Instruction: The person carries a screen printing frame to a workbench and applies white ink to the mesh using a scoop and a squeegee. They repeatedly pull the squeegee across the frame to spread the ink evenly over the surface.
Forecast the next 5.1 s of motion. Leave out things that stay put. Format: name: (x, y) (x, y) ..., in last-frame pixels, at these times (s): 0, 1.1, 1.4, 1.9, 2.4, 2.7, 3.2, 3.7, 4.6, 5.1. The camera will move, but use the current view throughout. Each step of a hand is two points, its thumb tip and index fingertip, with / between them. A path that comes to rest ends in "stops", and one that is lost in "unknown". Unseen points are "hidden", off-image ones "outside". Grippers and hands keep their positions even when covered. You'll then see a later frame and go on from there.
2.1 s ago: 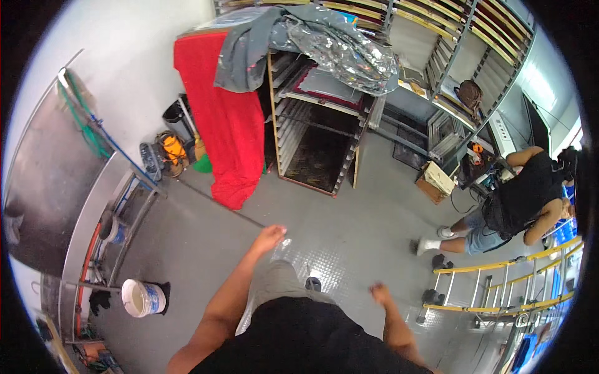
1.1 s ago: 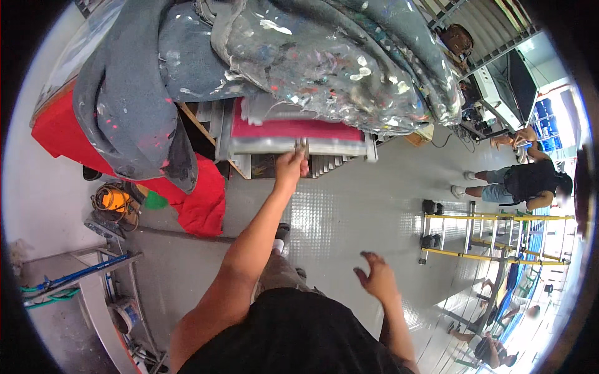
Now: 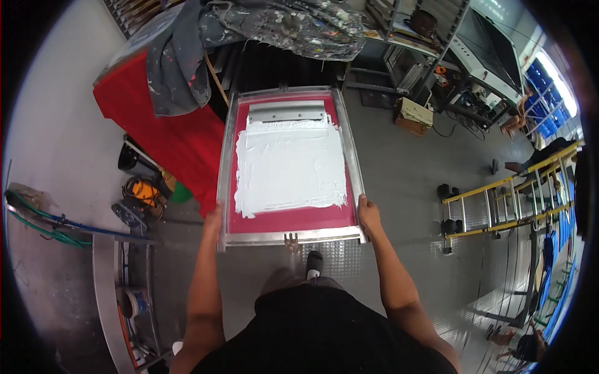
aluminum screen printing frame with pink mesh: (289, 163) (496, 160) (506, 117) (524, 107) (545, 136) (552, 161) (555, 180) (558, 200) (560, 228) (557, 247)
metal squeegee: (287, 113) (478, 137) (494, 112) (517, 109) (540, 140) (549, 171) (552, 197) (556, 222) (554, 250) (550, 268)
left hand: (218, 200)/(218, 211) (402, 146)/(395, 158) (437, 102)/(432, 112) (478, 86)/(473, 91) (514, 114)/(509, 118) (531, 140)/(526, 142) (540, 166)/(537, 165) (550, 199)/(546, 197) (551, 230)/(547, 231) (547, 248)/(544, 248)
right hand: (363, 195)/(364, 205) (471, 238)/(459, 245) (491, 188)/(483, 192) (513, 157)/(506, 158) (531, 174)/(527, 173) (534, 194)/(530, 191) (537, 207)/(533, 205) (544, 214)/(539, 216) (546, 231)/(542, 233) (544, 252)/(540, 253)

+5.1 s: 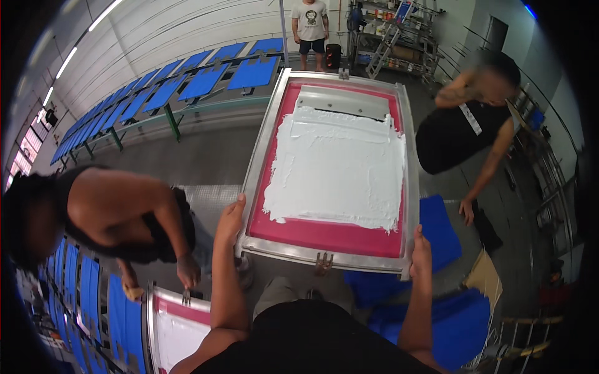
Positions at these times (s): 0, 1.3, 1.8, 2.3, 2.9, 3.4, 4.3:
aluminum screen printing frame with pink mesh: (337, 165) (328, 53) (321, 36) (326, 34) (321, 42) (321, 60) (320, 62)
metal squeegee: (343, 103) (324, 32) (318, 20) (323, 17) (308, 27) (302, 49) (303, 54)
left hand: (241, 194)/(246, 203) (300, 83)/(300, 92) (297, 62)/(298, 70) (302, 63)/(303, 71) (320, 91)/(324, 98) (344, 108)/(348, 112) (339, 105)/(341, 112)
right hand: (422, 226)/(410, 228) (375, 86)/(374, 96) (364, 62)/(364, 71) (367, 59)/(366, 67) (350, 54)/(353, 61) (325, 61)/(332, 65) (322, 63)/(328, 69)

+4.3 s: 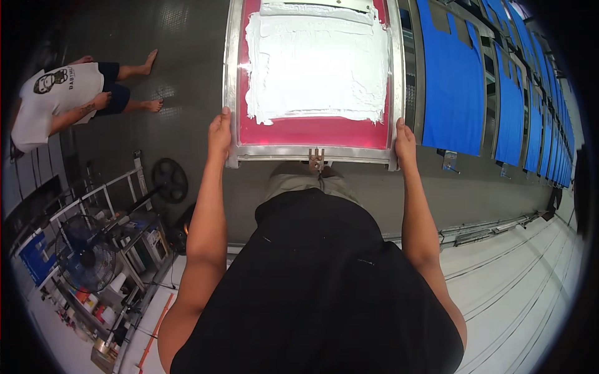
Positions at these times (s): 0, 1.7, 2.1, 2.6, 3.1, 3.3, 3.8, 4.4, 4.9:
white ink jar with yellow label: hidden hidden (86, 262) (86, 262) (82, 258) (84, 260) (53, 235) (31, 157) (59, 135)
ink scoop spatula: hidden hidden (77, 270) (77, 270) (72, 263) (74, 264) (45, 238) (26, 152) (29, 147)
left hand: (224, 107)/(235, 117) (223, 206)/(227, 213) (149, 174)/(154, 176) (85, 172)/(88, 172) (95, 245)/(105, 257) (97, 251)/(107, 262) (70, 215)/(76, 226) (69, 136)/(51, 144) (102, 135)/(97, 108)
right hand: (400, 119)/(392, 132) (239, 137)/(242, 127) (181, 134)/(185, 124) (127, 98)/(131, 92) (106, 94)/(110, 88) (102, 99)/(106, 93) (79, 134)/(80, 130) (57, 130)/(55, 117) (85, 129)/(82, 118)

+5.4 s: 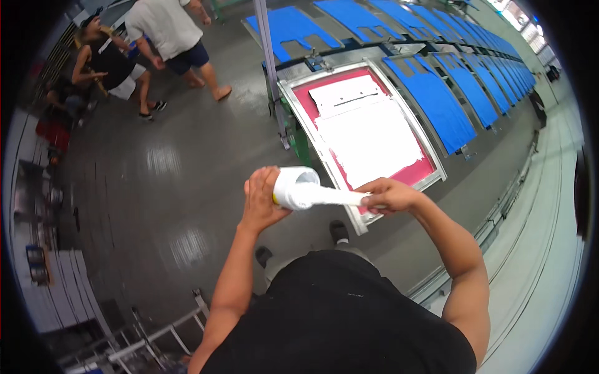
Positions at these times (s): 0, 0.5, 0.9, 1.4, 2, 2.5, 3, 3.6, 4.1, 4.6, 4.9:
white ink jar with yellow label: (295, 188) (360, 144) (344, 165) (325, 178) (299, 196) (199, 218) (113, 298) outside outside hidden hidden
ink scoop spatula: (335, 196) (422, 145) (391, 131) (406, 129) (372, 145) (232, 198) (98, 289) outside hidden hidden hidden
left hand: (290, 205)/(280, 170) (339, 176)/(320, 146) (322, 202)/(292, 179) unknown
right hand: (365, 202)/(352, 198) (442, 164)/(431, 162) (394, 158)/(389, 146) (401, 155)/(402, 142) (393, 174)/(386, 160) (289, 181)/(270, 175) (122, 206)/(120, 194) (173, 198)/(176, 193) (150, 230)/(153, 224) (210, 237)/(214, 229) (261, 244)/(265, 233)

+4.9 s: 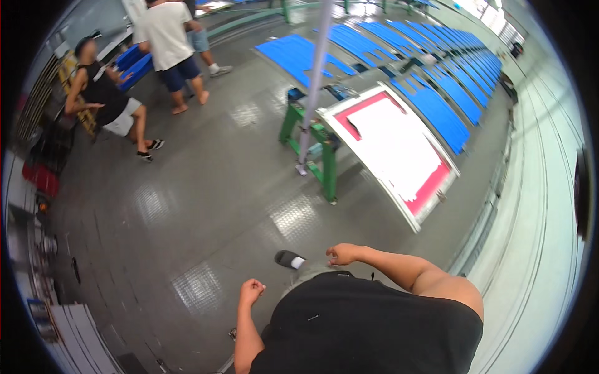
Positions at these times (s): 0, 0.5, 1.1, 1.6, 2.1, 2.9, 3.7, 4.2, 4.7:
metal squeegee: (373, 115) (373, 115) (365, 118) (383, 128) (424, 163) (393, 135) (424, 159) (434, 177) (437, 182)
left hand: (263, 285)/(261, 287) (362, 271)/(359, 280) (433, 215)/(436, 219) (436, 207)/(439, 211) (436, 201)/(439, 208) (413, 158)/(404, 155) (408, 178)/(407, 170) (422, 200)/(420, 191) (423, 198)/(423, 191)
right hand: (330, 264)/(328, 254) (425, 228)/(419, 221) (366, 112)/(359, 100) (392, 122)/(381, 121) (426, 160)/(420, 160) (395, 130)/(389, 124) (438, 147)/(430, 144) (445, 166)/(440, 164) (445, 171)/(442, 169)

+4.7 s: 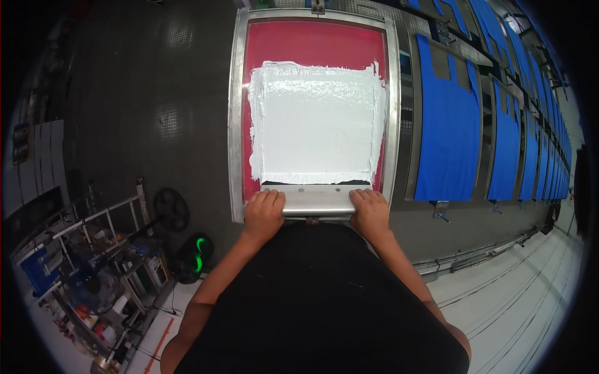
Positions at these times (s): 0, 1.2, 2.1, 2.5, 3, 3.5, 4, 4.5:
metal squeegee: (317, 203) (319, 176) (323, 94) (319, 158) (319, 186) (309, 58) (311, 61) (309, 136)
left hand: (276, 200)/(280, 193) (270, 178)/(276, 170) (278, 95)/(280, 89) (277, 156)/(282, 150) (277, 186)/(284, 180) (268, 76)/(247, 61) (317, 225)/(319, 233) (321, 226)/(319, 240)
right hand: (359, 203)/(356, 197) (365, 180)/(358, 171) (369, 102)/(359, 92) (366, 164)/(359, 156) (364, 194)/(357, 181) (382, 69)/(364, 54) (350, 67)/(335, 54) (355, 142)/(339, 128)

